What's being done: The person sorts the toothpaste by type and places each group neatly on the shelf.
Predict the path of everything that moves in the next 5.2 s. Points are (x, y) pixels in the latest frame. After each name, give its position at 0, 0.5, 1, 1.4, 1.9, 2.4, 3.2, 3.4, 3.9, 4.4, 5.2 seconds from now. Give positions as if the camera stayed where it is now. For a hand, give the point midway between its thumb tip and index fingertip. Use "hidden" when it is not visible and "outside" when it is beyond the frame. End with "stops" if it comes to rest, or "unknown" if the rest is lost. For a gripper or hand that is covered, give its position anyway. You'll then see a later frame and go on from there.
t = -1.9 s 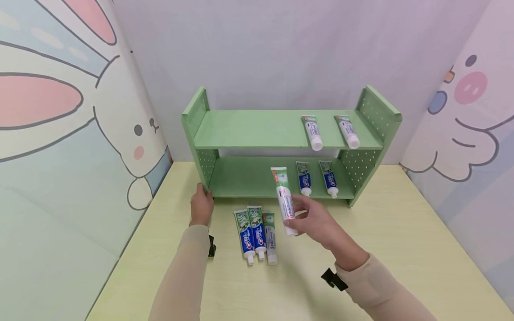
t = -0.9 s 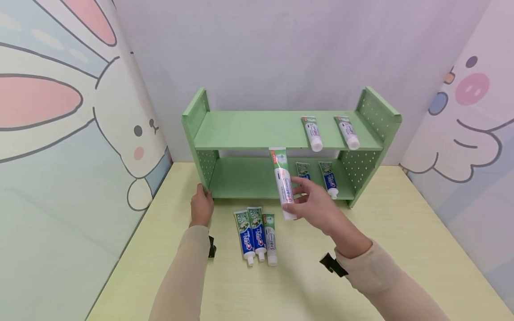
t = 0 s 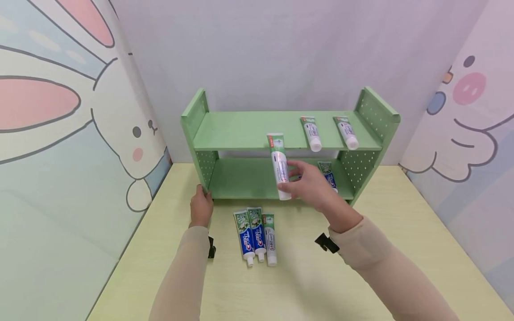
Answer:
white and green toothpaste tube: (279, 167) (279, 158) (278, 147) (277, 139) (279, 135) stops
right hand: (283, 174) (281, 164) (280, 152) (279, 143) (280, 139) (279, 137) (279, 136) (277, 137) (280, 134) (284, 133) (286, 156)

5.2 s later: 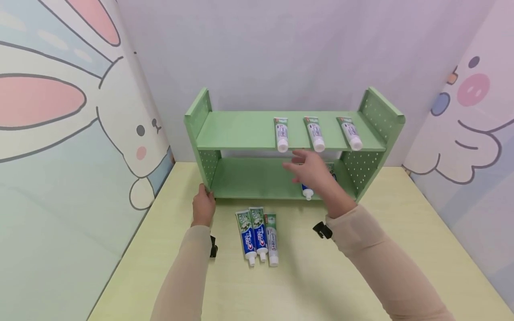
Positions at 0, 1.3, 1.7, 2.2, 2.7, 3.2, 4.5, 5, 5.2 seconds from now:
right hand: (289, 156) (281, 192) (280, 203) (278, 217) (277, 228) (277, 239) (272, 251) stops

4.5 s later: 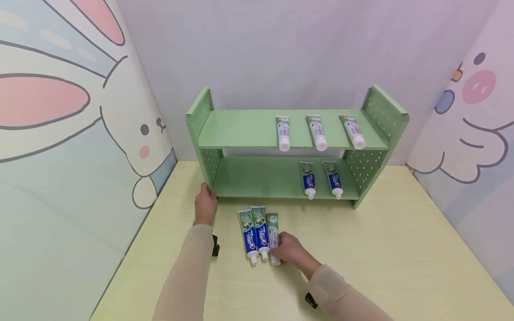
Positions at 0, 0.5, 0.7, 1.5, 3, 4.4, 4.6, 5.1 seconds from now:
white and green toothpaste tube: (274, 238) (274, 239) (273, 239) (275, 237) (273, 223) (268, 210) (267, 208) (263, 203)
right hand: (274, 250) (275, 251) (275, 250) (277, 247) (274, 233) (269, 219) (268, 217) (266, 213)

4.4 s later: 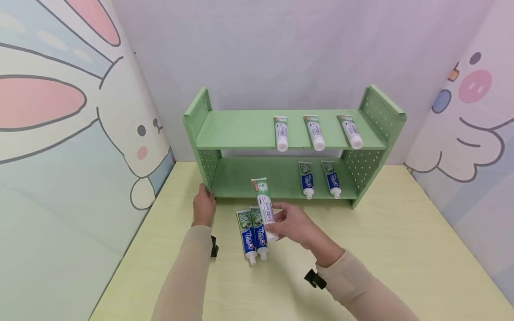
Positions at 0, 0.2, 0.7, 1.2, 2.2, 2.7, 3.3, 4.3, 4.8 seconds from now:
white and green toothpaste tube: (266, 210) (265, 208) (261, 203) (258, 194) (252, 173) (250, 164) (249, 152) (250, 137) (251, 133)
right hand: (267, 219) (267, 217) (264, 213) (261, 204) (254, 181) (251, 171) (248, 157) (249, 140) (249, 135)

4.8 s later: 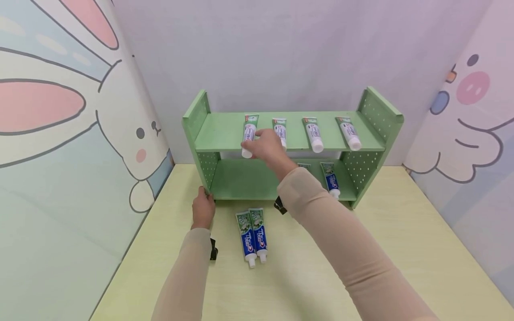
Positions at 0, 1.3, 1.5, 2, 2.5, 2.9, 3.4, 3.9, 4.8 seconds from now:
right hand: (248, 137) (246, 137) (247, 137) (249, 135) (250, 138) (248, 143) (247, 155) (249, 164) (252, 184)

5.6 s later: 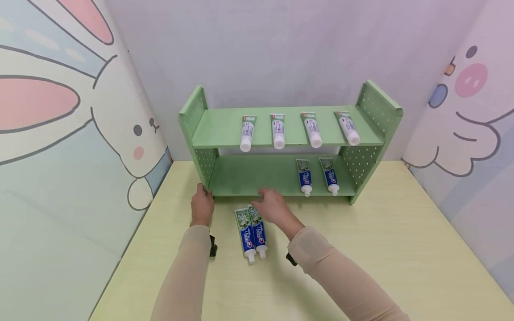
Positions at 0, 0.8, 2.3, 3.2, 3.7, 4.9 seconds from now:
right hand: (254, 198) (258, 218) (260, 240) (259, 237) (261, 235) (261, 232)

